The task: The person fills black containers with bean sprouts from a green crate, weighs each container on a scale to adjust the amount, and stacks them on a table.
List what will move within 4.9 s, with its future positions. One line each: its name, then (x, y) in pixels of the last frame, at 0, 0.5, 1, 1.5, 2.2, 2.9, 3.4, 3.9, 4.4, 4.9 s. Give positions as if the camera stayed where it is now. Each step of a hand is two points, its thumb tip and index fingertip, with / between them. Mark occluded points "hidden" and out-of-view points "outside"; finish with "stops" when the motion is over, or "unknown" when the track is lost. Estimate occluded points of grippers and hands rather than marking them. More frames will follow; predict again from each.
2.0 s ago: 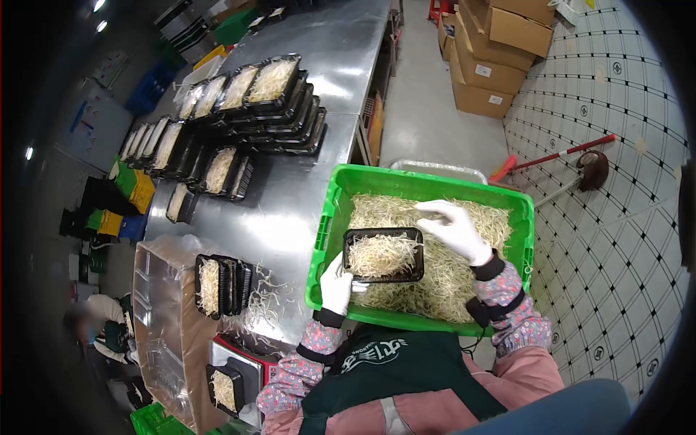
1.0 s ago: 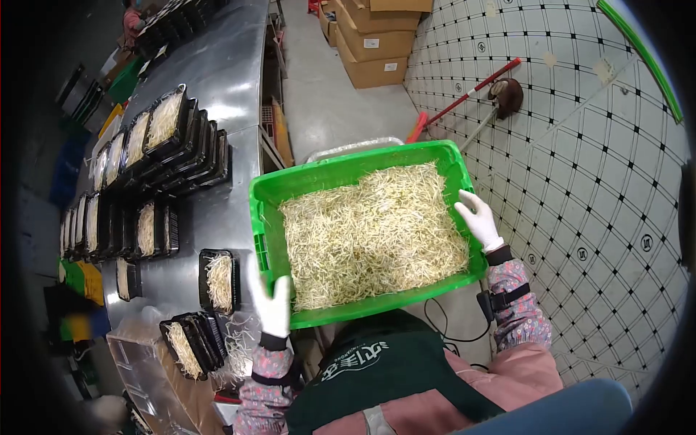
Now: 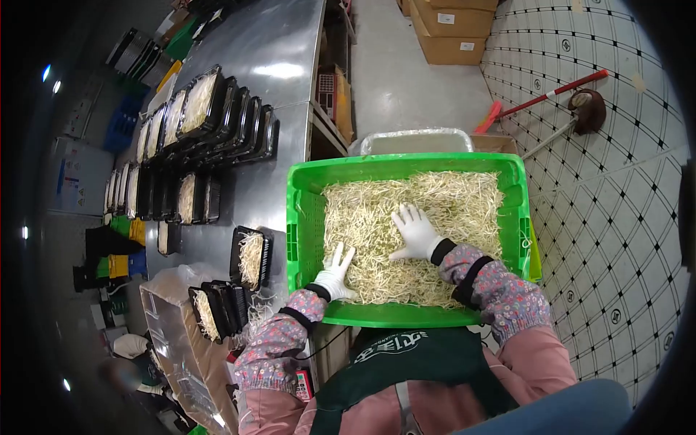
left hand: (353, 298)/(355, 250) (351, 266)/(353, 241) (352, 221)/(336, 201) (363, 223)/(348, 202) (362, 292)/(365, 255) (364, 286)/(358, 251) (301, 292)/(295, 276) (248, 325)/(243, 316) (255, 315)/(248, 308) (250, 284)/(248, 283)
right hand: (397, 264)/(394, 220) (374, 251)/(362, 235) (351, 210)/(352, 194) (371, 206)/(373, 191) (387, 287)/(364, 267) (398, 272)/(384, 238) (360, 296)/(339, 275) (358, 226)/(357, 217) (345, 248)/(345, 213) (361, 207)/(363, 205)

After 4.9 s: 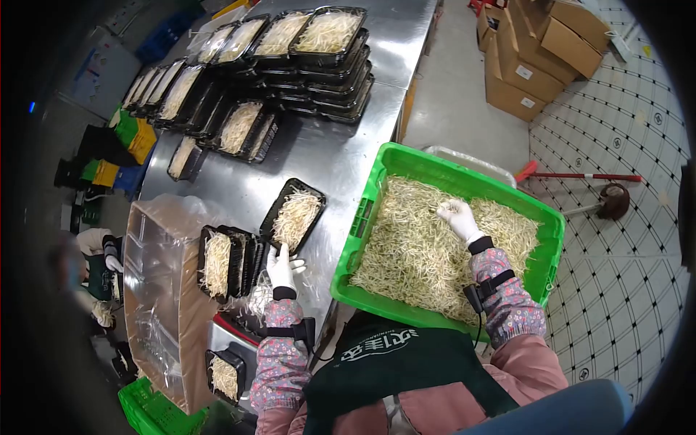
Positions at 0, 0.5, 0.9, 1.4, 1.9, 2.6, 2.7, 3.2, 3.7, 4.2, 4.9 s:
black container of bean sprouts: (294, 216) (304, 228) (296, 224) (294, 220) (294, 225) stops
handful of bean sprouts: (445, 209) (306, 209) (286, 224) hidden hidden hidden hidden hidden hidden hidden hidden
left hand: (284, 246)/(277, 243) (283, 255)/(274, 241) (283, 256)/(274, 246) (294, 231)/(286, 214) (343, 211)/(326, 180) (488, 217)/(467, 203) (483, 227)/(468, 210) (456, 272)/(473, 261) (480, 292)/(483, 266) (463, 306)/(488, 274) (433, 291)/(455, 274)
right hand: (438, 209)/(438, 208) (306, 214)/(300, 204) (307, 190)/(304, 179) (297, 227)/(296, 208) (467, 221)/(473, 197) (506, 224)/(513, 226) (503, 235)/(510, 231) (517, 295)/(522, 270) (501, 286)/(505, 273) (502, 308)/(502, 276) (451, 273)/(457, 237)

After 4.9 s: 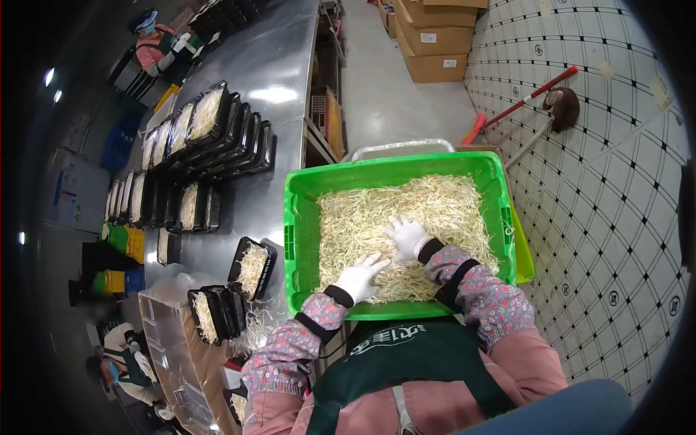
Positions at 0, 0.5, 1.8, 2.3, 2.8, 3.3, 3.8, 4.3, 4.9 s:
handful of bean sprouts: hidden hidden (392, 202) (220, 397) hidden hidden hidden hidden hidden
handful of bean sprouts: hidden hidden hidden hidden hidden (232, 403) (177, 352) (194, 338) hidden
left hand: (374, 282)/(387, 259) (249, 298)/(239, 294) (252, 359)/(244, 350) outside/(240, 434) (246, 418)/(233, 418) (246, 416)/(233, 415) outside/(226, 434) outside (244, 419)/(235, 416)
right hand: (392, 259)/(386, 225) (384, 256)/(380, 226) (397, 212)/(390, 195) (232, 398)/(215, 394) (252, 419)/(235, 415) (237, 402)/(233, 399) (183, 347)/(175, 341) (185, 324)/(167, 326) (247, 414)/(231, 414)

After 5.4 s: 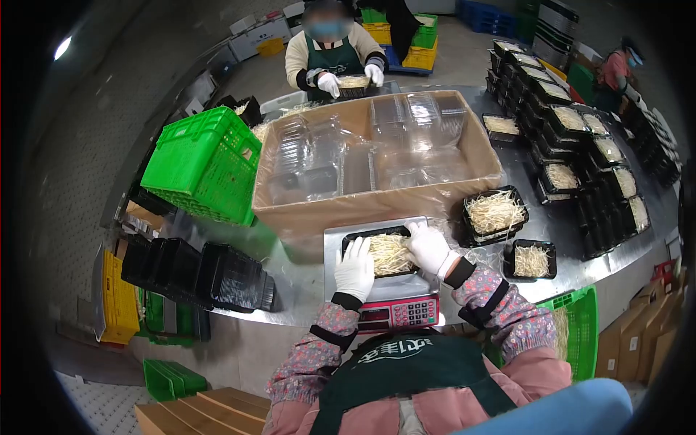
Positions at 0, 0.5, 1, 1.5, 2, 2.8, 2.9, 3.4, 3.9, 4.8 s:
black container of bean sprouts: (382, 253) (382, 254) (386, 249) (359, 258) (356, 260) (382, 245) (381, 247) (381, 247) (381, 247) (376, 250)
clear plastic lid: hidden hidden hidden hidden hidden hidden (414, 155) (400, 163) (384, 247) (375, 248)
left hand: (370, 257)/(367, 240) (351, 258)/(341, 236) (399, 268)/(391, 232) (372, 273)/(364, 241) (363, 265)/(360, 241) (388, 254)/(376, 227) (373, 255)/(361, 230) (304, 287)/(299, 273) (355, 256)/(350, 237) (342, 247)/(338, 245)
right hand: (405, 257)/(410, 243) (491, 206)/(493, 200) (414, 259)/(414, 239) (460, 241)/(465, 236) (422, 248)/(427, 226) (385, 191)/(392, 170) (392, 173)/(397, 149) (418, 156)/(418, 152) (427, 240)/(428, 205) (401, 232)/(408, 233)

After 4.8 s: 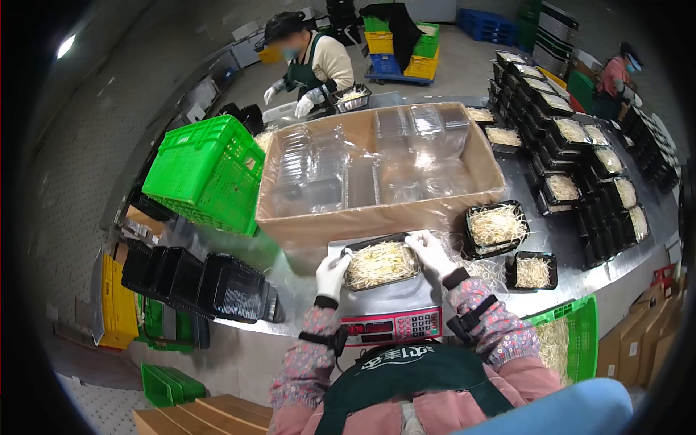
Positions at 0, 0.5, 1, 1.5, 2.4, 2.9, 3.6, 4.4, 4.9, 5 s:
black container of bean sprouts: (381, 263) (406, 258) (578, 198) (571, 180) stops
black container of bean sprouts: (497, 225) (497, 225) (497, 225) (497, 225) (431, 252) (390, 270) stops
clear plastic lid: (381, 262) (406, 257) (577, 197) (571, 179) stops
left hand: (347, 260)/(343, 258) (370, 279)/(366, 274) (460, 253)/(459, 245) (456, 247)/(451, 239) (406, 277)/(405, 267) (340, 276)/(329, 264) (395, 279)/(390, 253) (382, 247)/(384, 232) (405, 248)/(410, 237) (399, 249)/(404, 238)
right hand: (406, 246)/(412, 246) (445, 279)/(452, 273) (593, 203)/(597, 196) (582, 187)/(582, 186) (430, 279)/(431, 240) (385, 296)/(380, 260) (380, 275)/(394, 250) (554, 358)/(570, 355) (531, 383)/(538, 383) (536, 383)/(540, 385)

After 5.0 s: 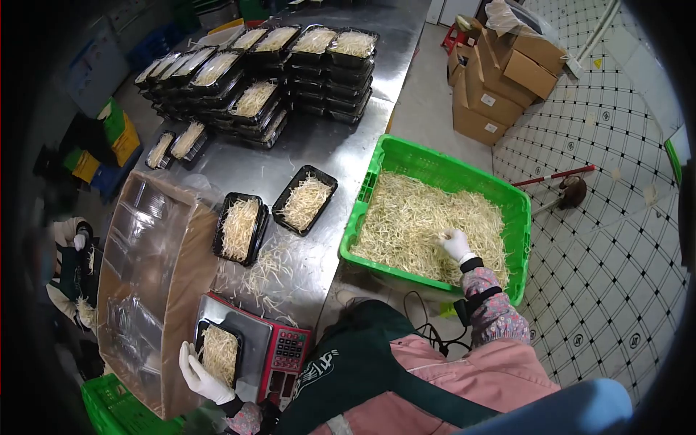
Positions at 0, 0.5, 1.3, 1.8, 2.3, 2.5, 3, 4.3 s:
handful of bean sprouts: (444, 238) (350, 213) hidden hidden hidden hidden hidden hidden
left hand: (188, 357)/(182, 345) (186, 397)/(180, 388) (210, 379)/(190, 376) (203, 397)/(186, 393) (206, 373)/(187, 372) (213, 371)/(197, 362) (209, 377)/(187, 369) (228, 389)/(207, 385)
right hand: (434, 241)/(441, 235) (351, 214)/(346, 212) (220, 377)/(202, 370) (188, 349)/(165, 327) (218, 365)/(195, 356) (226, 372)/(202, 361) (217, 350)/(199, 335) (210, 361)/(205, 356)

